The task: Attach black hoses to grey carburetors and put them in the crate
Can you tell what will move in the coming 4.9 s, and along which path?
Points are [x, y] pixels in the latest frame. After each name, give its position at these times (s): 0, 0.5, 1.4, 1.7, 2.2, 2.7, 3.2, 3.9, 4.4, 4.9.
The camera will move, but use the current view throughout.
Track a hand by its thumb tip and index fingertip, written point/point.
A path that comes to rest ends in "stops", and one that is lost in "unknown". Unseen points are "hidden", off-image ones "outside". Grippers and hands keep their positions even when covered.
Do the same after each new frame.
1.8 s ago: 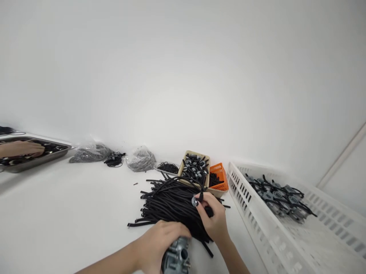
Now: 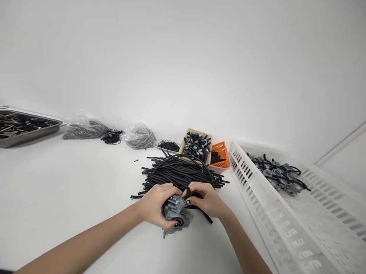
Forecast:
metal cap with black rubber elbow: [187, 194] [185, 186] stops
left hand: [175, 223]/[180, 201] [177, 212]/[179, 198] [177, 207]/[175, 203] [178, 207]/[179, 201] [177, 207]/[177, 200] [177, 206]/[179, 199] [178, 204]/[174, 201] [177, 206]/[171, 201] [177, 207]/[170, 202] [177, 207]/[174, 203]
right hand: [185, 200]/[183, 199] [182, 187]/[185, 192] [184, 191]/[177, 190] [181, 193]/[184, 191] [186, 188]/[178, 192] [185, 190]/[176, 189] [182, 189]/[176, 191] [185, 187]/[176, 189] [181, 190]/[183, 192] [185, 187]/[174, 188]

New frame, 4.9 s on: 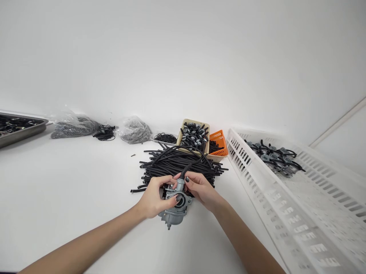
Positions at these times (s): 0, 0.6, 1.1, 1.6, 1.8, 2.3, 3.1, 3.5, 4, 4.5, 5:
right hand: [185, 177]/[174, 179] [186, 180]/[174, 181] [182, 181]/[179, 181] [184, 180]/[178, 182] [183, 181]/[178, 182] [177, 188]/[182, 182] [184, 180]/[176, 178] [179, 183]/[174, 179] [185, 180]/[176, 180] stops

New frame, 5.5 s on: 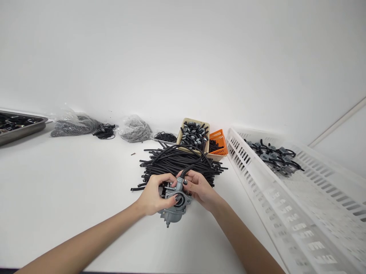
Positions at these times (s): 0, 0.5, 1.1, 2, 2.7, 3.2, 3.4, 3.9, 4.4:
right hand: [183, 180]/[176, 177] [183, 179]/[175, 180] [182, 178]/[177, 176] [183, 175]/[182, 179] [184, 174]/[179, 178] [185, 175]/[178, 179] [183, 176]/[180, 179] [180, 177]/[175, 179] [183, 181]/[184, 178]

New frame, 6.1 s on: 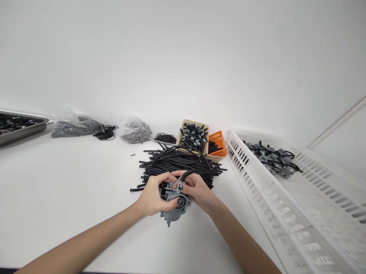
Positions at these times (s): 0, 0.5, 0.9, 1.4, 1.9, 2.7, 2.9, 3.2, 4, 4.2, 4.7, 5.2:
grey carburetor: [175, 204] [174, 203] [175, 202] [175, 204] [173, 195] [180, 188] [177, 200] [177, 202] [170, 191] [154, 169] [152, 167] [152, 165]
metal cap with black rubber elbow: [182, 177] [181, 176] [181, 175] [183, 177] [178, 169] [184, 171] [180, 177] [184, 177] [179, 172] [155, 148] [152, 147] [149, 144]
long black hose: hidden hidden hidden hidden hidden hidden hidden hidden [196, 150] [254, 156] [211, 164] [200, 172]
left hand: [177, 198]/[176, 187] [176, 197]/[174, 184] [176, 195]/[174, 179] [177, 199]/[175, 178] [175, 187]/[169, 172] [162, 189]/[175, 159] [163, 186]/[180, 168] [174, 191]/[185, 178] [174, 195]/[175, 172] [156, 164]/[153, 153] [159, 162]/[150, 152] [157, 159]/[150, 151]
right hand: [178, 186]/[174, 177] [181, 181]/[174, 181] [178, 179]/[176, 182] [182, 177]/[181, 176] [172, 195]/[176, 165] [170, 204]/[183, 164] [167, 219]/[180, 166] [207, 165]/[198, 150] [210, 125]/[207, 117] [241, 124]/[247, 115] [186, 166]/[185, 167] [178, 172]/[175, 174]

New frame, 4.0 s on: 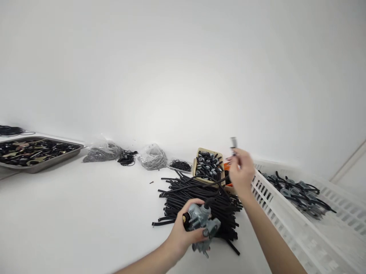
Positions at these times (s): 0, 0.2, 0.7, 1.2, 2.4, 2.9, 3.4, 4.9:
grey carburetor: [201, 227] [182, 201] [179, 197] [180, 196] [178, 200] [187, 206] [189, 207] [199, 225]
metal cap with black rubber elbow: [208, 205] [183, 178] [179, 176] [177, 173] [175, 177] [183, 179] [187, 180] [204, 196]
long black hose: [220, 181] [282, 192] [238, 198] [228, 207] [235, 235] [229, 200] [215, 188] [190, 211]
left hand: [209, 232]/[201, 205] [187, 195]/[178, 183] [188, 193]/[175, 181] [186, 190]/[175, 180] [184, 194]/[173, 184] [188, 196]/[182, 186] [191, 199]/[184, 187] unknown
right hand: [233, 158]/[229, 150] [262, 159]/[266, 150] [214, 198]/[211, 200] [207, 205]/[202, 207] [196, 217]/[196, 221] [197, 218]/[208, 209] [203, 216]/[207, 205] [204, 219]/[199, 195]

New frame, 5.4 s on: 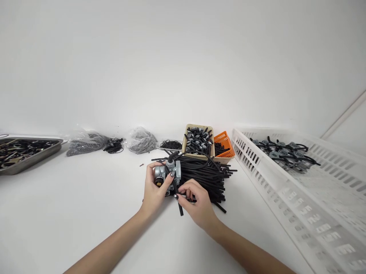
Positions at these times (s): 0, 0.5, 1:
long black hose: [188, 199] [186, 192] [185, 194]
right hand: [181, 194]/[179, 194] [193, 189]/[185, 191] [188, 188]/[188, 188]

